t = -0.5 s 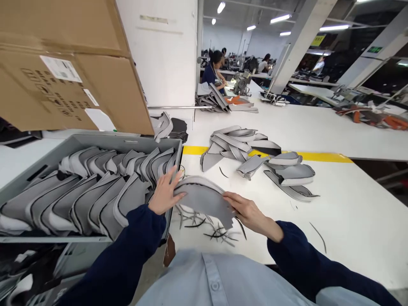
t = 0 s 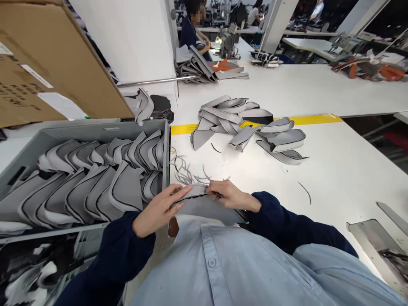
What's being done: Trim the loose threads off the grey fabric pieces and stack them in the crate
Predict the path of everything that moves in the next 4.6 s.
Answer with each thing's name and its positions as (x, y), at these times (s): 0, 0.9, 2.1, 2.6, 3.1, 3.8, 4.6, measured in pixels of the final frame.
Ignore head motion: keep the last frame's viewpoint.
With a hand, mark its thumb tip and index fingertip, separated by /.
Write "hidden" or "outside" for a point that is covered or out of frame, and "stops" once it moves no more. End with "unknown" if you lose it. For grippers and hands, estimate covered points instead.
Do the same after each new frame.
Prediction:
small metal thread snips: hidden (202, 201) (191, 198) (189, 203) (179, 214) (192, 164) (204, 182)
curved grey fabric piece: (204, 207) (193, 226) (191, 224) (187, 229) (183, 234) (156, 193) (132, 187)
left hand: (183, 201)/(192, 187) (177, 208)/(176, 219) (182, 213)/(184, 222) (168, 197)/(194, 209) (162, 191)/(186, 220) (136, 200)/(134, 192) (133, 195)/(113, 191)
right hand: (209, 197)/(207, 198) (205, 204)/(197, 191) (196, 203)/(193, 194) (190, 208)/(187, 198) (181, 220)/(178, 207) (191, 168)/(187, 162) (202, 183)/(202, 183)

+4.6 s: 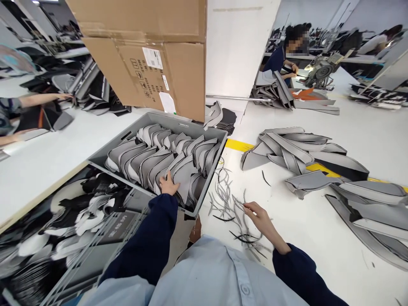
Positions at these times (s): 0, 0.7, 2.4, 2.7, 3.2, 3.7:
small metal thread snips: (246, 208) (243, 212) (270, 227) hidden hidden hidden
left hand: (180, 182)/(169, 171) (167, 181)/(158, 172) unknown
right hand: (245, 208)/(242, 207) (241, 214)/(239, 214) (268, 228)/(267, 223) (301, 261)/(297, 251) (262, 240)/(263, 226) (263, 245)/(253, 229)

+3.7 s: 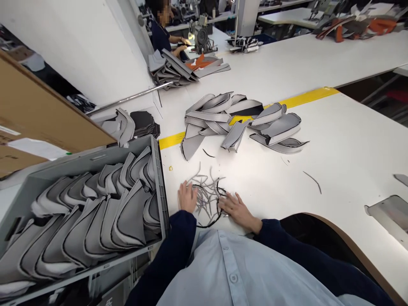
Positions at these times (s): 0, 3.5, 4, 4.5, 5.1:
curved grey fabric piece: (286, 147) (286, 147) (265, 146) (254, 145) (232, 226)
bunch of thin fabric trimmings: (207, 197) (212, 184) (208, 186) stops
left hand: (193, 189)/(191, 182) (229, 210)/(224, 199) unknown
right hand: (231, 210)/(218, 206) (330, 180)/(332, 175) (272, 150)/(274, 147) (265, 154)/(268, 152) (237, 231)/(221, 218)

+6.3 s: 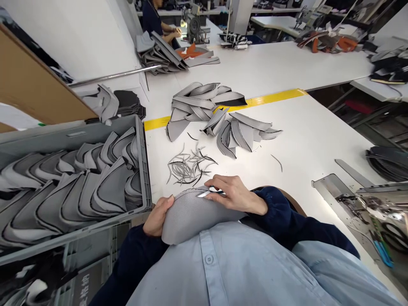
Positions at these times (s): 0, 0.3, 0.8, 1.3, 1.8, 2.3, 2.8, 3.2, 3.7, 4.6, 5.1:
small metal thread snips: (207, 194) (206, 194) (201, 189) (188, 191) (183, 195) (168, 199) (187, 161) (196, 174) (197, 174) (203, 177) (215, 159)
curved grey fabric piece: (194, 215) (192, 216) (189, 215) (187, 212) (180, 213) (173, 213) (145, 193) (119, 187) (123, 183) (129, 188) (129, 188)
left hand: (177, 195)/(172, 208) (172, 197)/(168, 208) (170, 196)/(169, 209) (174, 200)/(183, 206) (170, 193)/(179, 191) (152, 179)/(180, 193) (117, 195)/(119, 188) (117, 201)/(97, 203) (122, 190)/(115, 179) (126, 188)/(121, 178) unknown
right hand: (206, 196)/(205, 188) (207, 198)/(205, 188) (200, 193)/(198, 187) (193, 195)/(191, 188) (185, 198)/(184, 188) (170, 202)/(171, 193) (185, 164)/(185, 160) (195, 173)/(197, 172) (197, 174)/(198, 174) (199, 179)/(200, 174) (214, 159)/(217, 161)

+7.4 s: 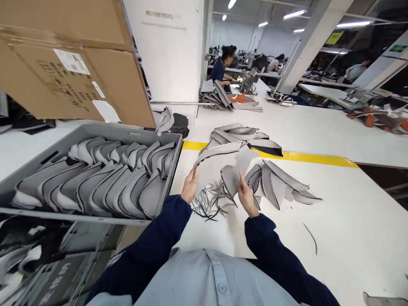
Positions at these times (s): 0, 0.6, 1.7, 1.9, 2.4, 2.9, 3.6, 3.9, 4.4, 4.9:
small metal thread snips: (232, 196) (210, 226) (210, 227) (208, 224) (200, 231) (195, 233) (228, 201) (213, 200) (194, 202) (229, 194)
curved grey fabric piece: (218, 163) (197, 245) (198, 250) (202, 247) (200, 253) (204, 253) (167, 223) (144, 199) (143, 196) (151, 194)
curved grey fabric piece: (230, 181) (230, 181) (230, 181) (230, 181) (230, 181) (230, 181) (230, 181) (230, 181) (230, 181) (228, 173)
left hand: (198, 171)/(197, 163) (187, 230)/(192, 232) (190, 229)/(180, 244) (193, 231)/(199, 235) (198, 226)/(201, 243) (196, 205)/(199, 242) (153, 229)/(159, 218) (135, 209)/(141, 204) (138, 208)/(143, 197) (146, 207)/(156, 201)
right hand: (239, 185)/(238, 177) (202, 229)/(204, 231) (212, 230)/(208, 220) (211, 229)/(207, 219) (204, 236)/(203, 221) (198, 237)/(198, 225) (228, 202)/(226, 200) (209, 200)/(211, 197) (189, 203)/(193, 199) (227, 195)/(228, 192)

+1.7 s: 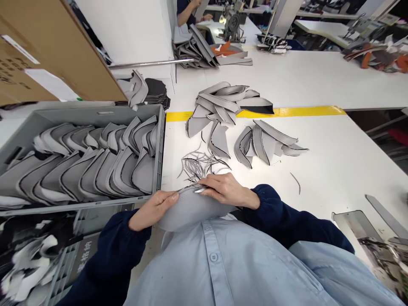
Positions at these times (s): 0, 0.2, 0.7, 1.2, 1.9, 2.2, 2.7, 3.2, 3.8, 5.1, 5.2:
small metal thread snips: (200, 190) (198, 187) (190, 194) (185, 196) (220, 165) (205, 166) (186, 172) (220, 158) (181, 178) (181, 189) (179, 189)
curved grey fabric piece: (191, 210) (194, 207) (192, 212) (195, 212) (157, 194) (131, 177) (131, 175) (141, 173) stops
curved grey fabric piece: (218, 139) (218, 139) (218, 139) (218, 139) (218, 139) (218, 139) (218, 139) (217, 139) (185, 145) (168, 212) (167, 213)
left hand: (180, 194)/(173, 209) (182, 196)/(192, 198) (186, 190)/(193, 204) (180, 171)/(189, 203) (142, 201)/(150, 191) (123, 188)/(131, 183) (129, 187)/(132, 176) (140, 185)/(149, 178) (178, 160)/(170, 141) (148, 193)/(145, 211) (149, 193)/(146, 211)
right hand: (202, 192)/(198, 184) (200, 191)/(197, 183) (194, 197)/(192, 185) (188, 200)/(188, 189) (219, 166)/(218, 164) (200, 167)/(203, 165) (181, 174)/(185, 169) (218, 160)/(219, 157) (189, 171)/(184, 170) (180, 191)/(178, 181) (179, 191)/(178, 181)

